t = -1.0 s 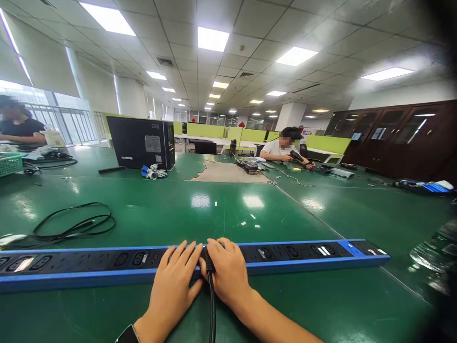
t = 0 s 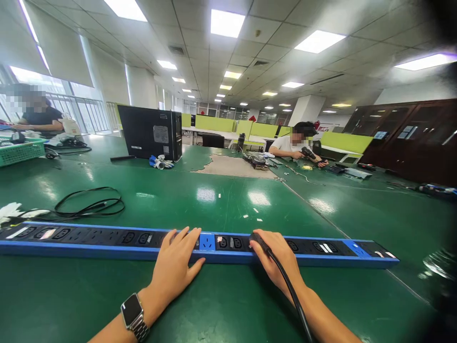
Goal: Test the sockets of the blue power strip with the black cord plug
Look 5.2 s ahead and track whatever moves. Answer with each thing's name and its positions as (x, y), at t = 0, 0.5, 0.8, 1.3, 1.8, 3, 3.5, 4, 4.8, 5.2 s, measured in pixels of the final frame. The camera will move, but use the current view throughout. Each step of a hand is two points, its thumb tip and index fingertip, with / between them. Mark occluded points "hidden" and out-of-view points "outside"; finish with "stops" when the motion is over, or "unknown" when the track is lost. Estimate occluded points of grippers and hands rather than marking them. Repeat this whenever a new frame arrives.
black power cord with plug: (258, 239) (257, 219) (159, 228) (163, 241) (203, 237) (257, 231) (259, 237) (257, 239) (263, 238) (148, 226)
left hand: (199, 254)/(202, 231) (213, 266)/(209, 229) (166, 235)/(168, 218) (162, 244)/(168, 233) (207, 238)/(209, 225) (225, 258)/(221, 231) (218, 252)/(220, 235) (217, 254)/(221, 236) (256, 232)/(266, 224) (154, 225)/(154, 211)
right hand: (254, 243)/(251, 236) (248, 232)/(249, 215) (208, 284)/(208, 242) (225, 265)/(224, 247) (227, 266)/(225, 247) (249, 236)/(247, 229) (254, 237)/(253, 232) (254, 240)/(254, 233) (252, 258)/(257, 235) (250, 259)/(257, 236)

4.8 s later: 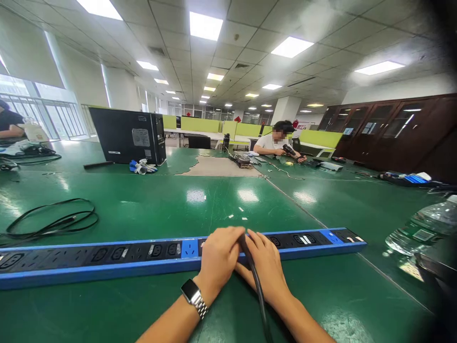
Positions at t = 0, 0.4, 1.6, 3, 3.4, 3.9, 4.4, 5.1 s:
black power cord with plug: (243, 239) (117, 241) (133, 255) (238, 237) (237, 239) (239, 241) (236, 244) (242, 248)
left hand: (236, 233)/(245, 224) (124, 239)/(126, 222) (135, 262)/(141, 245) (196, 261)/(194, 240) (193, 261)/(193, 245) (202, 262)/(202, 241) (210, 264)/(208, 239) (234, 253)/(246, 237)
right hand: (236, 259)/(240, 235) (233, 260)/(240, 236) (234, 260)/(241, 236) (241, 232)/(240, 230) (236, 242)/(233, 235) (241, 244)/(238, 234) (243, 249)/(234, 235) (239, 260)/(244, 235)

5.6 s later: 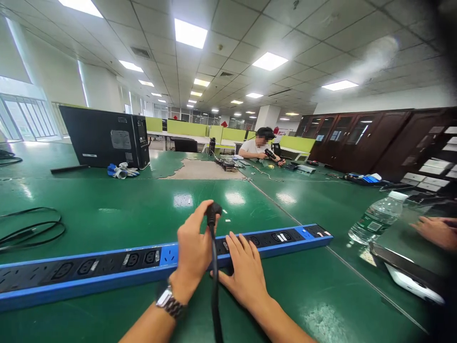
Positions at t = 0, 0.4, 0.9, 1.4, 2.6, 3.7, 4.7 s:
black power cord with plug: (213, 212) (133, 246) (103, 246) (107, 258) (112, 262) (169, 255) (223, 240)
left hand: (210, 218)/(208, 206) (134, 250)/(131, 237) (107, 252)/(103, 237) (111, 267)/(113, 248) (115, 266)/(120, 249) (174, 259)/(179, 246) (172, 269)/(172, 257)
right hand: (214, 268)/(225, 237) (235, 221)/(238, 222) (239, 209)/(242, 215) (226, 264)/(226, 244) (231, 263)/(226, 244) (209, 272)/(216, 245) (226, 242)/(222, 235)

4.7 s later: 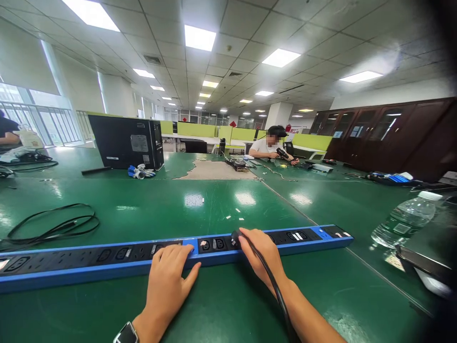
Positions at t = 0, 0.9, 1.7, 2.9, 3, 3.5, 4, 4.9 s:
black power cord with plug: (239, 236) (248, 223) (136, 247) (190, 239) (206, 218) (238, 235) (238, 233) (236, 236)
left hand: (194, 260)/(194, 249) (200, 264)/(196, 241) (145, 250)/(144, 238) (172, 264)/(169, 238) (173, 262)/(170, 237) (174, 260)/(171, 238) stops
right hand: (242, 238)/(238, 231) (243, 234)/(244, 222) (212, 260)/(210, 251) (185, 236)/(186, 228) (200, 220)/(201, 213) (232, 234)/(231, 231) stops

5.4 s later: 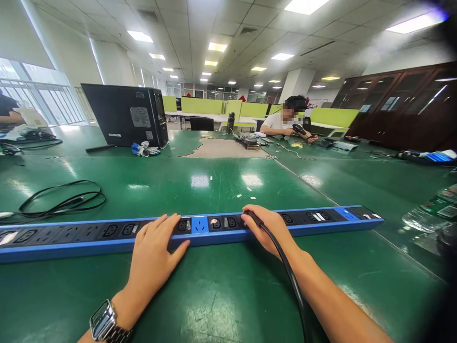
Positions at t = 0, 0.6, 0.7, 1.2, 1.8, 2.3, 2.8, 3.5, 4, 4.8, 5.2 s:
black power cord with plug: (251, 216) (246, 220) (247, 220) (255, 224) (128, 229) (139, 226) (154, 215) (192, 218) (193, 219) (201, 224) (262, 216)
left hand: (183, 237)/(179, 217) (183, 238)/(180, 218) (191, 239)/(186, 219) (252, 223)/(259, 215) (140, 232)/(136, 219) (147, 232)/(150, 219) (162, 218)/(163, 209) (199, 222)/(198, 214) (200, 221)/(199, 212) (202, 231)/(203, 217) (212, 243)/(212, 221)
right hand: (244, 216)/(240, 212) (242, 222)/(239, 213) (242, 225)/(238, 214) (248, 233)/(253, 213) (243, 234)/(253, 212) (244, 234)/(253, 212) (243, 234)/(253, 213) (244, 234)/(253, 212) (244, 235)/(253, 212) (223, 253)/(234, 216) (256, 214)/(256, 209)

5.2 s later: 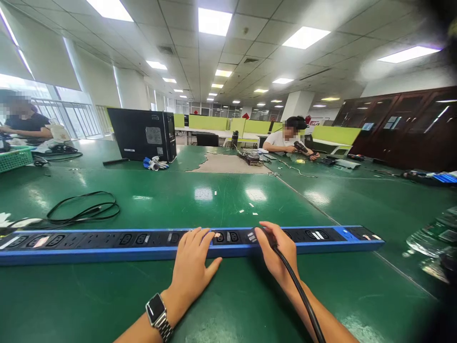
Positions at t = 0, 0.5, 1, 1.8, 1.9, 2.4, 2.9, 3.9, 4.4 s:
black power cord with plug: (263, 232) (250, 233) (246, 234) (254, 236) (254, 236) (256, 232) (159, 227) (153, 240) (195, 231)
left hand: (216, 255)/(217, 234) (216, 256)/(217, 234) (228, 252)/(228, 231) (248, 236)/(255, 229) (248, 237)/(255, 231) (251, 225)/(261, 220) (167, 230)/(166, 218) (157, 247)/(163, 232) (197, 235)/(199, 224)
right hand: (256, 229)/(257, 225) (245, 233)/(243, 226) (244, 239)/(245, 224) (252, 247)/(252, 228) (251, 247)/(252, 228) (250, 247)/(252, 227) (246, 249)/(252, 228) stops

